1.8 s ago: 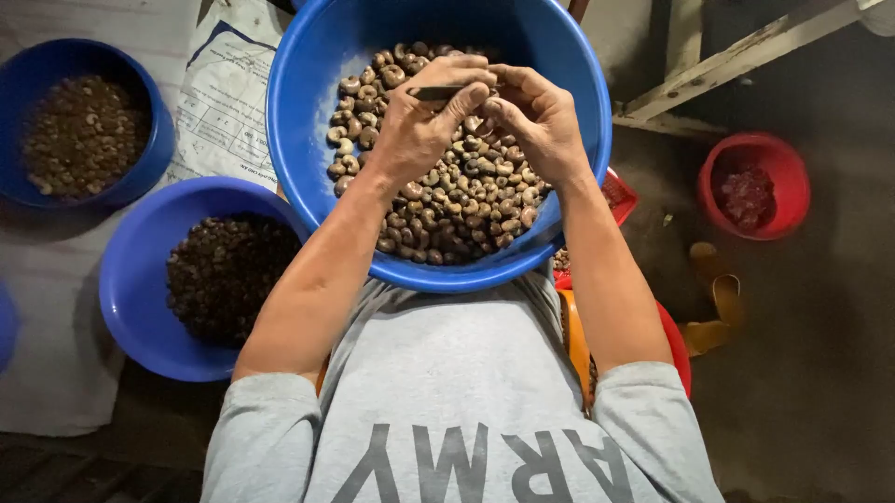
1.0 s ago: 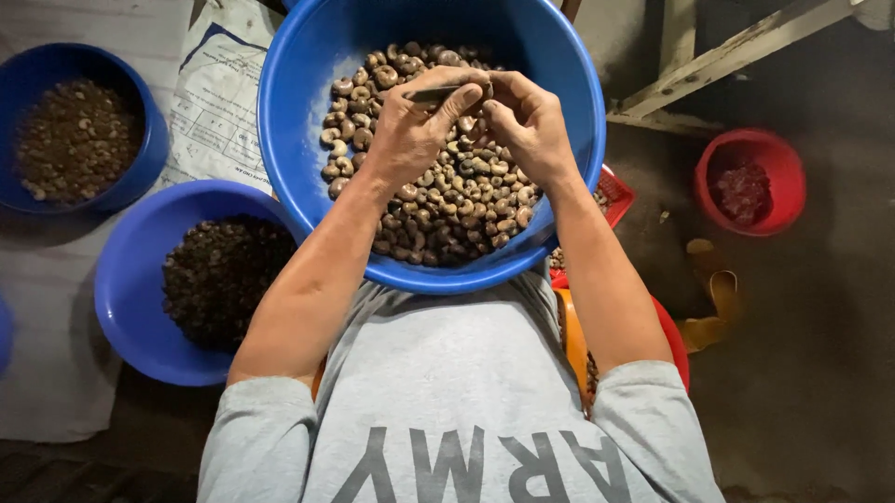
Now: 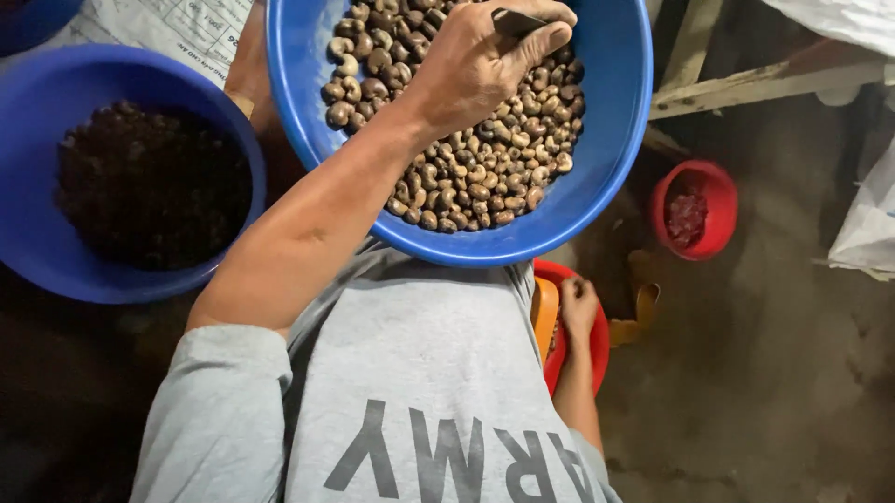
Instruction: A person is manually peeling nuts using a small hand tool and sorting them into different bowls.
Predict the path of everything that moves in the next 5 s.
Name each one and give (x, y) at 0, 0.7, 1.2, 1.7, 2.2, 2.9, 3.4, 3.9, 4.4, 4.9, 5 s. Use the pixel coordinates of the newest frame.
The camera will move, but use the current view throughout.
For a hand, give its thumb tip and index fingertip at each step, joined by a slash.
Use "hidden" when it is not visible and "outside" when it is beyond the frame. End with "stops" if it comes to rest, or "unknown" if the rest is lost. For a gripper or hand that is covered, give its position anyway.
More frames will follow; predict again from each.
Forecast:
small dark peeling knife: (519, 21) (526, 12) (531, 25) (517, 10) (528, 7) (535, 23) (530, 19) (528, 23) (538, 37) (528, 22) (530, 23)
small handful of cashew nuts: hidden hidden hidden (571, 30) (570, 31) (594, 32) (577, 38) (555, 40) (562, 44) (568, 34) (572, 36)
left hand: (570, 35)/(575, 28) (570, 36)/(584, 20) (574, 41)/(584, 16) (576, 27)/(579, 8) (591, 27)/(594, 14) (593, 50)/(609, 33) (592, 44)/(604, 30) (586, 35)/(591, 28) (587, 43)/(593, 38) (584, 44)/(588, 22) (587, 49)/(596, 26)
right hand: (567, 282)/(569, 282) (578, 73)/(567, 68) (500, 78)/(507, 71) (577, 39)/(564, 2) (562, 58)/(569, 4) (574, 57)/(594, 17) (557, 65)/(583, 20) (539, 55)/(562, 21) (540, 63)/(564, 12) (554, 55)/(579, 8) (556, 57)/(581, 8)

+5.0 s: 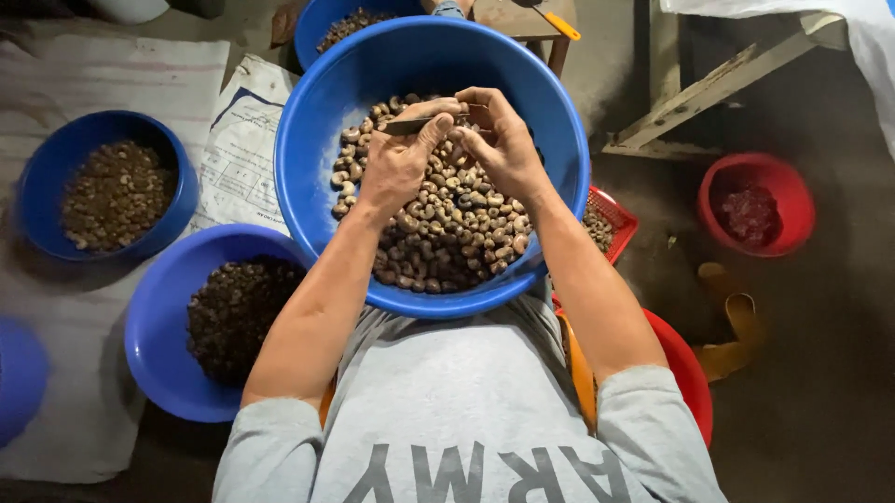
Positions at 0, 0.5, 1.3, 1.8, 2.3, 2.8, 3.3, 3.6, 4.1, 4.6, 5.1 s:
small dark peeling knife: (407, 126) (394, 126) (397, 125) (381, 124) (397, 133) (405, 132) (421, 140) (412, 138) stops
small handful of cashew nuts: (463, 117) (466, 111) (466, 103) (630, 180) hidden hidden hidden hidden hidden hidden hidden
left hand: (450, 125)/(458, 108) (441, 123)/(451, 106) (444, 119)/(449, 101) (422, 112)/(430, 98) (432, 127)/(443, 120) (442, 129)/(449, 118) (443, 135)/(441, 119) (440, 132)/(441, 118) (444, 134)/(453, 119) stops
right hand: (459, 135)/(460, 99) (468, 126)/(465, 94) (466, 115)/(466, 91) (618, 187)/(640, 168) (590, 347)/(607, 335) (570, 146)/(572, 118) (480, 153)/(478, 140) (460, 130)/(457, 121) (460, 140)/(453, 106) (453, 150)/(450, 112) (461, 151)/(453, 115)

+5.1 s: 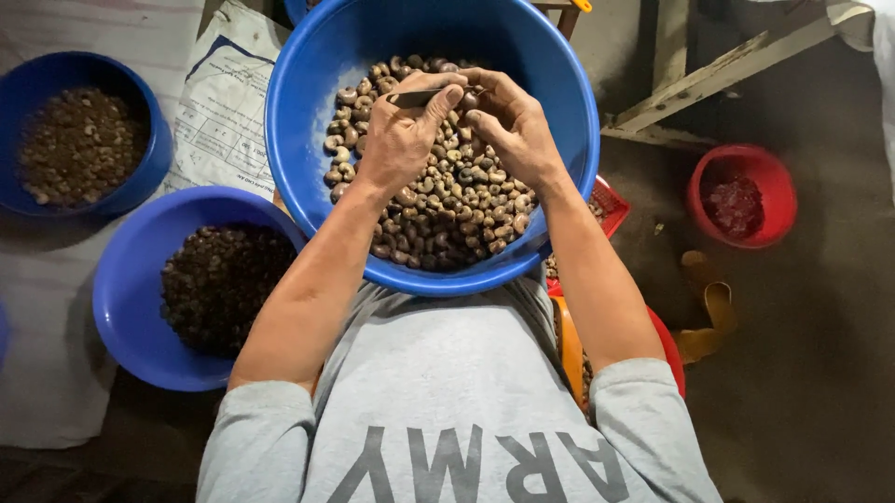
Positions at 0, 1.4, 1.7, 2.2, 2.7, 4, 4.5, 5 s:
small handful of cashew nuts: (470, 99) (469, 97) (467, 99) (464, 101) (467, 106) (461, 99) (651, 167) hidden
left hand: (460, 97)/(467, 82) (460, 98)/(468, 84) (461, 98)/(467, 85) (455, 96)/(463, 81) (466, 110)/(472, 97) (450, 89)/(458, 85) (444, 92)/(448, 79) (443, 94)/(447, 85)
right hand: (471, 118)/(465, 76) (464, 109)/(455, 80) (462, 114)/(455, 82) (459, 121)/(452, 96) (459, 120)/(456, 82) (460, 117)/(459, 88) (633, 171)/(661, 149) (578, 291)/(588, 290)

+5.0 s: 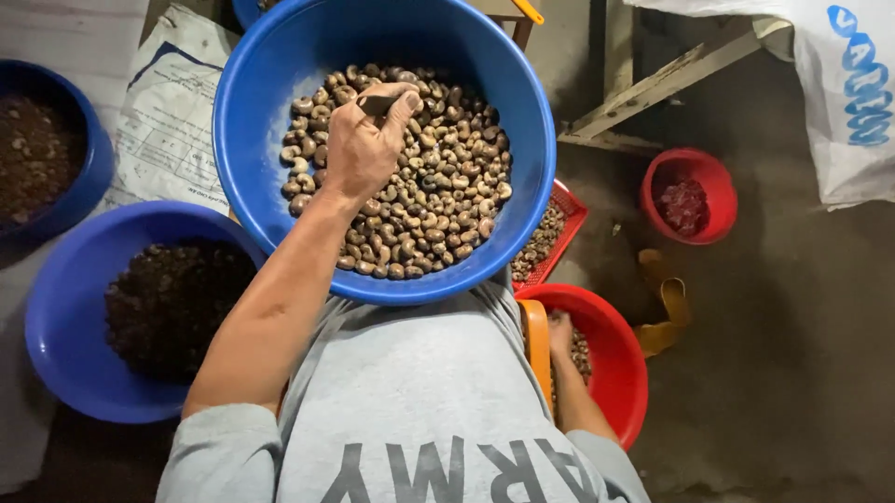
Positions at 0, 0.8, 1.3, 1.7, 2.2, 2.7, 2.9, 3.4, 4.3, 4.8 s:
small dark peeling knife: (378, 103) (391, 106) (400, 109) (404, 111) (397, 109) (371, 96) (370, 94) (369, 91) (356, 90) (352, 88)
small handful of cashew nuts: hidden hidden hidden hidden (429, 114) (417, 99) (417, 96) (418, 96) (412, 99) (411, 90)
left hand: (417, 101)/(420, 93) (422, 85)/(425, 79) (426, 95)/(426, 87) (428, 95)/(429, 88) (423, 91)/(423, 86) (407, 81)/(416, 79) (411, 84)/(418, 81) (411, 84)/(416, 80) (405, 78)/(412, 75) (393, 75)/(398, 71)
right hand: (553, 293)/(563, 292) (414, 157)/(421, 131) (433, 138)/(436, 133) (431, 141)/(432, 133) (424, 130)/(431, 121) (417, 109)/(414, 86) (418, 106)/(410, 80) (415, 107)/(415, 79) (415, 102)/(417, 88) (419, 99)/(419, 91)

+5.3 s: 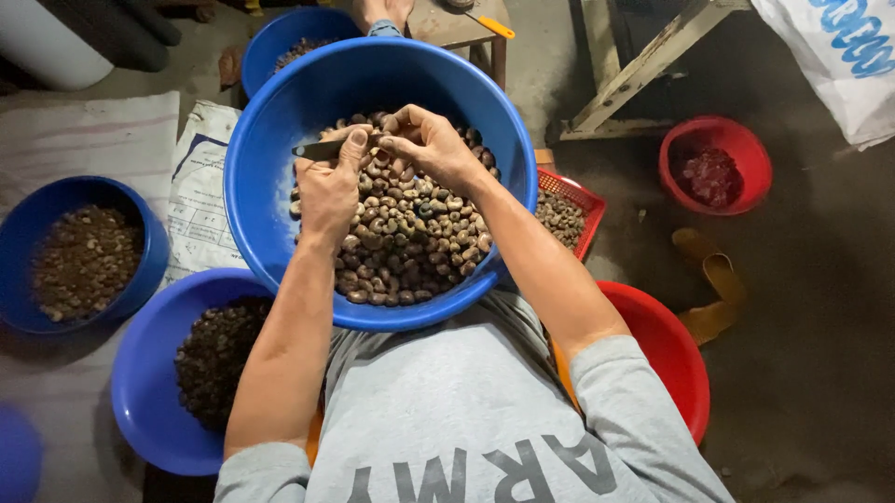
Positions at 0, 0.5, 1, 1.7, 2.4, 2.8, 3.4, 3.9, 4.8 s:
small dark peeling knife: (320, 149) (318, 149) (317, 150) (329, 151) (323, 150) (327, 152) (348, 162) (344, 163) (354, 169)
small handful of cashew nuts: (378, 137) (377, 135) (378, 137) (386, 135) (386, 139) (386, 141) (596, 185) hidden hidden
left hand: (361, 130)/(368, 127) (357, 130)/(365, 131) (354, 131)/(362, 129) (365, 136)/(375, 132) (363, 132)/(373, 129) (366, 138)/(373, 131) (365, 153)/(377, 149) (362, 155)/(369, 150) (373, 153)/(381, 150)
right hand: (382, 140)/(384, 130) (384, 143)/(385, 132) (389, 142)/(386, 127) (386, 138)/(382, 121) (385, 146)/(380, 126) (382, 147)/(380, 133) (581, 182)/(585, 176) (589, 317)/(596, 313) (428, 164)/(427, 152)

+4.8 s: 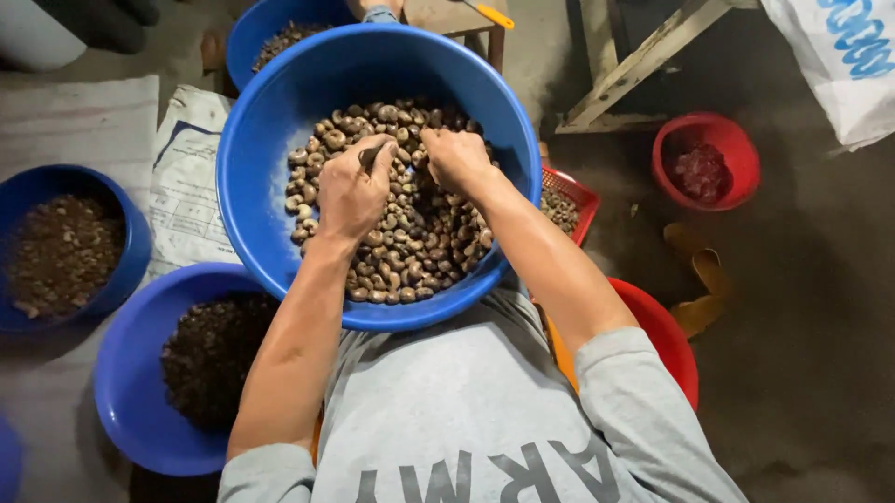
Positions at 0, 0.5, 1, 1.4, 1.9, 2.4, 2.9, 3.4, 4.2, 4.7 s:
small dark peeling knife: (369, 156) (359, 155) (363, 159) (357, 155) (354, 155) (348, 155) (351, 159) (349, 156) (337, 154) (338, 154)
right hand: (435, 155)/(434, 142) (401, 148)/(396, 135) (403, 149)/(394, 133) (403, 150)/(389, 130) (401, 154)/(389, 129) (398, 156)/(389, 130) (398, 154)/(391, 126) (396, 154)/(400, 130) (390, 160)/(399, 136) (383, 163)/(403, 142)

